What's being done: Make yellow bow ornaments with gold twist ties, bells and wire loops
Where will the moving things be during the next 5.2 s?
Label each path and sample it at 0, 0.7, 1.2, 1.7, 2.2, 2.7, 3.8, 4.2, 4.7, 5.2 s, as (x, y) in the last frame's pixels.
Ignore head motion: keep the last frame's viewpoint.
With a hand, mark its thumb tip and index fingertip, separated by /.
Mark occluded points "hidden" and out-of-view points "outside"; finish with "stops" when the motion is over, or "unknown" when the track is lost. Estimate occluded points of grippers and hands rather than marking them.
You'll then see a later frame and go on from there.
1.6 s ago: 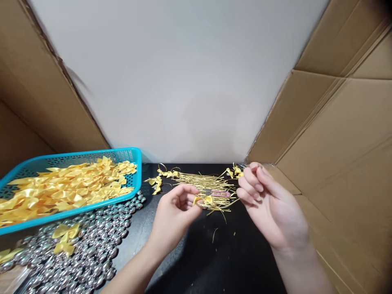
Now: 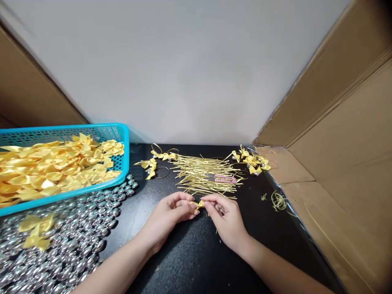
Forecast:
left hand: (200, 203)/(194, 201) (199, 210)/(196, 205) (199, 209)/(197, 207) (200, 212)/(197, 209) (199, 208)/(197, 211) (200, 210)/(196, 212) (199, 217)/(197, 219) (197, 209)/(194, 215) (196, 207)/(192, 214) (195, 205)/(190, 213)
right hand: (206, 203)/(200, 203) (207, 218)/(210, 221) (207, 219)/(209, 223) (207, 219)/(210, 225) (208, 220)/(209, 224) (209, 221)/(209, 226) (203, 217)/(201, 223) (203, 220)/(202, 226) stops

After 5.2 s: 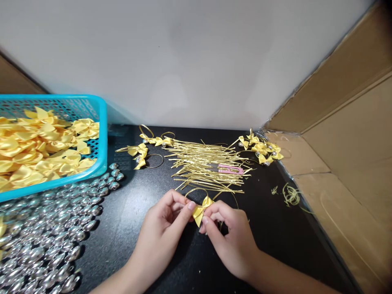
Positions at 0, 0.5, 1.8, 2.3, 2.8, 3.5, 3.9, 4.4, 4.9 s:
left hand: (196, 203)/(189, 213) (198, 209)/(196, 213) (197, 210)/(200, 216) (197, 212)/(198, 209) (198, 211)/(199, 216) (196, 210)/(197, 217) stops

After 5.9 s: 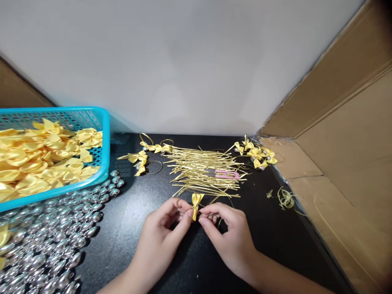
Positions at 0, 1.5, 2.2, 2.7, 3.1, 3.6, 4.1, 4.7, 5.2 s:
yellow bow ornament with gold twist tie and bell: (196, 206) (200, 220) (198, 217) (201, 214) (202, 213) (203, 214) (202, 215) (202, 219) (205, 217)
left hand: (193, 213)/(194, 217) (200, 220)/(199, 220) (202, 220)/(200, 224) (201, 215)/(202, 224) (200, 211)/(200, 219) (198, 214)/(198, 223) (197, 212)/(198, 223) (199, 218)/(203, 219) (198, 223)/(202, 223)
right hand: (203, 219)/(199, 218) (205, 215)/(202, 222) (207, 214)/(205, 220) (206, 214)/(204, 221) (212, 209)/(214, 215) (217, 203)/(214, 207) (212, 203)/(216, 209) (214, 203)/(218, 207) (216, 204)/(219, 207)

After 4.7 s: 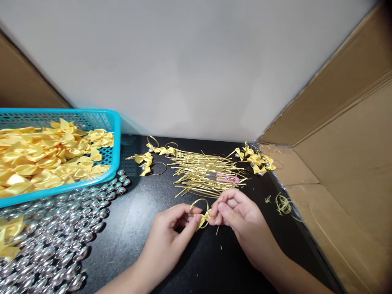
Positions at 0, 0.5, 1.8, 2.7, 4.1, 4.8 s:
yellow bow ornament with gold twist tie and bell: (204, 219) (207, 217) (200, 210) (203, 216) (199, 212) (201, 215)
left hand: (201, 219)/(204, 220) (200, 223)/(204, 223) (195, 211)/(189, 216) (199, 212)/(192, 221) (196, 210)/(188, 219) (197, 211)/(191, 220)
right hand: (217, 203)/(220, 207) (218, 205)/(220, 208) (212, 222)/(211, 225) (206, 216)/(204, 223) (204, 229)/(210, 233) (207, 223)/(218, 228)

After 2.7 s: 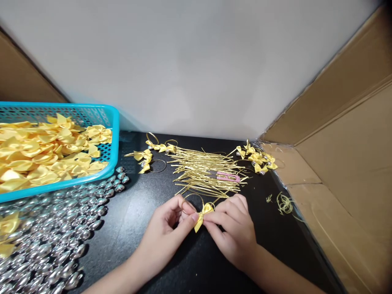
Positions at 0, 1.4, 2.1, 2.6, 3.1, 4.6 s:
yellow bow ornament with gold twist tie and bell: (203, 215) (199, 211) (201, 213) (201, 214) (196, 208) (205, 220)
left hand: (199, 211)/(191, 220) (196, 209)/(187, 218) (196, 209)/(190, 219) (197, 211)/(191, 221) (194, 207)/(186, 214) (200, 224)/(200, 228)
right hand: (205, 215)/(204, 222) (204, 228)/(210, 232) (207, 222)/(218, 228) (211, 215)/(207, 220) (220, 209)/(217, 215) (207, 218)/(203, 226)

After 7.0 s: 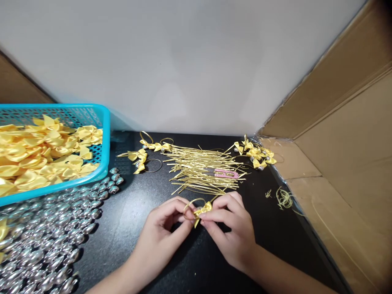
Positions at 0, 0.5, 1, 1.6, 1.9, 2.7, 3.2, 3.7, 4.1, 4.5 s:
left hand: (193, 218)/(194, 225) (193, 219)/(194, 227) (194, 218)/(193, 221) (196, 213)/(193, 217) (200, 222)/(195, 217) (198, 220)/(197, 220) (197, 215)/(199, 219) (198, 217)/(194, 228) (199, 218)/(200, 230) (197, 222)/(194, 231)
right hand: (207, 213)/(201, 219) (204, 216)/(201, 218) (210, 216)/(208, 218) (203, 212)/(204, 218) (204, 211)/(204, 215) (203, 213)/(197, 218) (208, 217)/(206, 222) (204, 218)/(198, 226) (206, 222)/(197, 225) (207, 218)/(199, 225)

